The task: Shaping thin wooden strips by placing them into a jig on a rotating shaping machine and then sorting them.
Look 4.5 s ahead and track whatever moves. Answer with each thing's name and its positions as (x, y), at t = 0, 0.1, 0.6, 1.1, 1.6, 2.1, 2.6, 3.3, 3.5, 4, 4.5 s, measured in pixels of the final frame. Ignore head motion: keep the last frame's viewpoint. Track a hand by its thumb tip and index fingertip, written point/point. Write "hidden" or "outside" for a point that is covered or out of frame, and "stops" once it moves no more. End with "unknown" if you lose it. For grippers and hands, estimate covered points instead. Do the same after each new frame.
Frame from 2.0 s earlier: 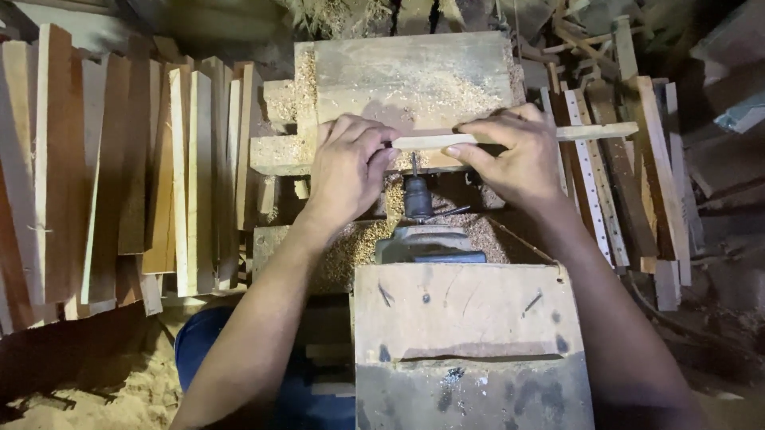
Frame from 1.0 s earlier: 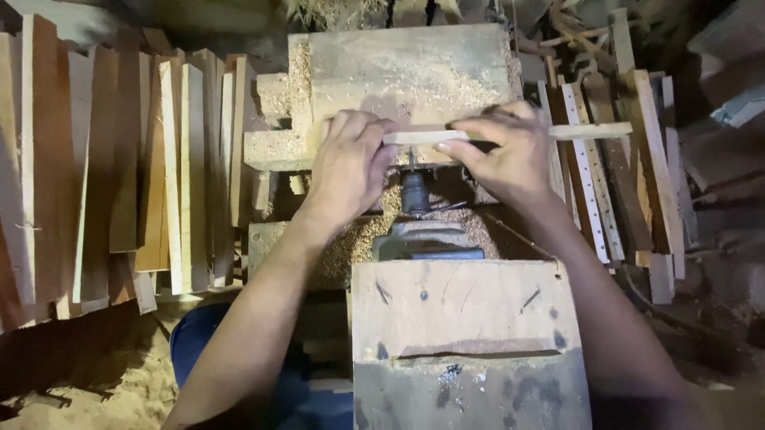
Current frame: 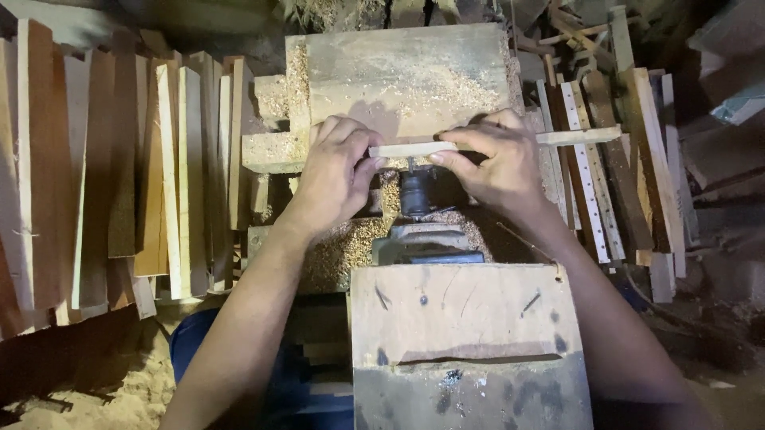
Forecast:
thin tan wooden strip: (495, 143) (495, 143) (511, 133) (514, 137) (479, 136) (476, 141) (461, 135) (452, 143) (435, 134) (428, 142) (413, 136)
left hand: (380, 158)/(381, 148) (378, 157)/(381, 149) (387, 154)/(394, 141) (388, 153)/(397, 142) (372, 154)/(376, 139) (369, 152)/(373, 145) (384, 148)/(384, 135) (377, 156)/(377, 146) (361, 147)/(360, 135) (354, 153)/(354, 145) (379, 151)/(375, 132)
right hand: (437, 156)/(446, 140) (438, 158)/(447, 141) (454, 150)/(462, 131) (458, 154)/(467, 137) (454, 148)/(465, 133) (449, 150)/(463, 134) (438, 145)/(447, 130) (436, 153)/(445, 138) (451, 145)/(463, 130) (456, 153)/(472, 137) (439, 145)/(451, 130)

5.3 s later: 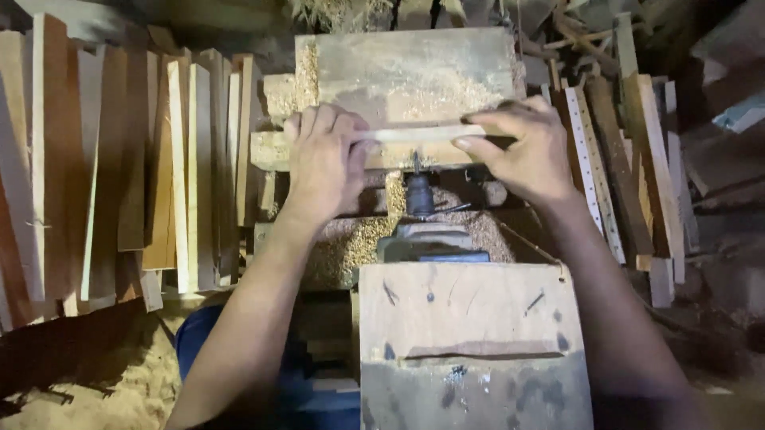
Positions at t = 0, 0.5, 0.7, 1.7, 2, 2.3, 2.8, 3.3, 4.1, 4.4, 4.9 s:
thin tan wooden strip: (409, 134) (396, 149) (396, 154) (361, 141) (354, 147) (353, 154) (333, 146) (330, 155) (308, 149) (308, 155) (346, 91)
left hand: (370, 147)/(366, 137) (381, 154)/(382, 150) (383, 157)/(383, 152) (370, 155)/(370, 139) (386, 152)/(388, 141) (383, 158)/(389, 149) (389, 150)/(391, 140) (384, 161)/(386, 151) (386, 153)/(385, 140) (385, 159)/(386, 152) (416, 122)/(409, 113)
right hand: (460, 150)/(467, 131) (464, 157)/(470, 139) (464, 161)/(470, 146) (449, 149)/(456, 128) (454, 153)/(453, 135) (456, 159)/(457, 142) (443, 153)/(444, 137) (444, 164)/(448, 144) (435, 152)/(435, 137) (437, 161)/(436, 146) (474, 140)/(470, 125)

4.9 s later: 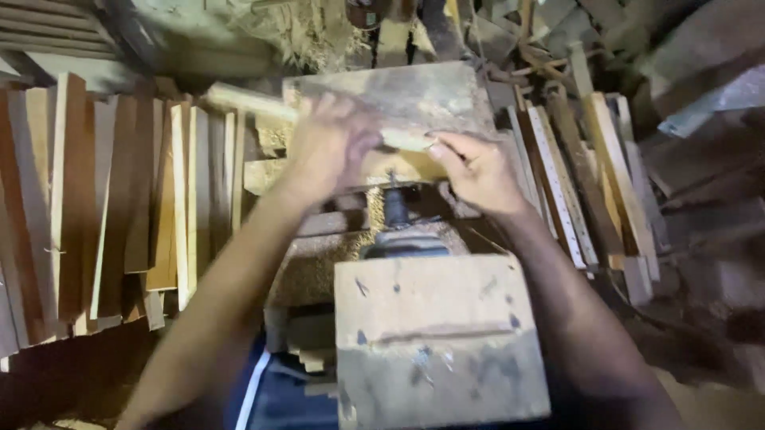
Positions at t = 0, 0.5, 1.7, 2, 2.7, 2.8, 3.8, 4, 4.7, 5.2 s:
thin tan wooden strip: (320, 119) (586, 150) hidden hidden hidden hidden (549, 172) stops
pale cream wooden strip: (198, 197) (198, 197) (198, 197) (179, 222) (385, 146) (418, 144) (478, 154) (478, 155) (463, 157) (462, 162)
left hand: (380, 141)/(375, 134) (517, 135)/(519, 108) (207, 288)/(173, 294) (156, 313)/(160, 315) (270, 194)/(255, 165) (303, 181)/(293, 151) (371, 171)/(375, 155) (372, 175)/(375, 159) (367, 174)/(365, 158) (365, 177)/(365, 165)
right hand: (431, 153)/(426, 141) (638, 221)/(629, 213) (181, 239)/(163, 221) (169, 263)/(143, 241) (346, 178)/(329, 149) (383, 169)/(366, 143) (420, 172)/(430, 151) (421, 172)/(430, 154) (407, 169)/(416, 151) (408, 178)/(417, 160)

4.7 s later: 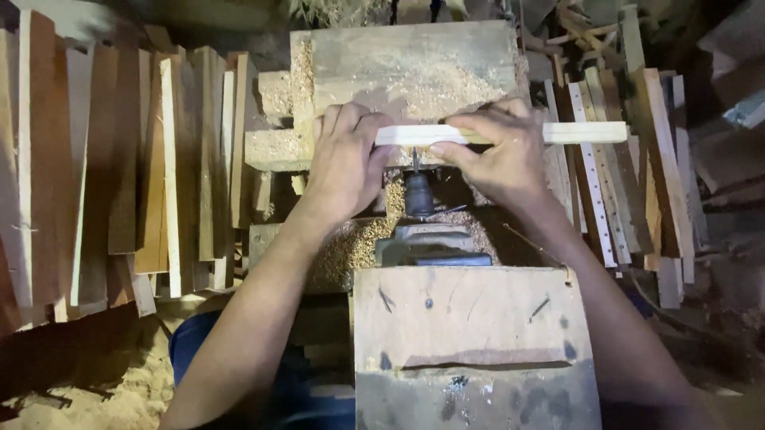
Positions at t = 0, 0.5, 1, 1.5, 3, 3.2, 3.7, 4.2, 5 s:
pale cream wooden strip: (501, 134) (499, 141) (476, 135) (477, 140) (457, 136) (437, 130) (434, 139) (415, 133) (394, 133)
left hand: (390, 149)/(389, 130) (388, 152)/(388, 138) (366, 152)/(365, 129) (370, 154)/(366, 139) (359, 153)/(362, 133) (385, 149)/(379, 122) (383, 153)/(374, 138) (360, 147)/(353, 131) (382, 147)/(377, 124)
right hand: (438, 146)/(451, 125) (437, 156)/(450, 135) (458, 149)/(474, 124) (458, 155)/(476, 132) (459, 152)/(475, 130) (446, 144)/(459, 122) (442, 154)/(456, 133) (455, 150)/(471, 123) (440, 150)/(454, 123)

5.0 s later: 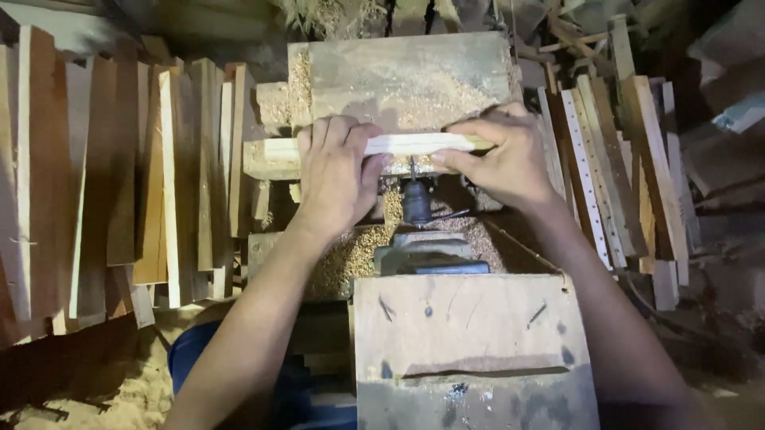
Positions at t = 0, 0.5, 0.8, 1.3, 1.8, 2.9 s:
pale cream wooden strip: (392, 145) (387, 155) (373, 140) (366, 152) (347, 144) (324, 149)
left hand: (379, 157)/(375, 135) (380, 166)/(371, 146) (363, 155)/(355, 133) (371, 163)/(369, 146) (382, 155)/(382, 133) (384, 160)/(376, 132)

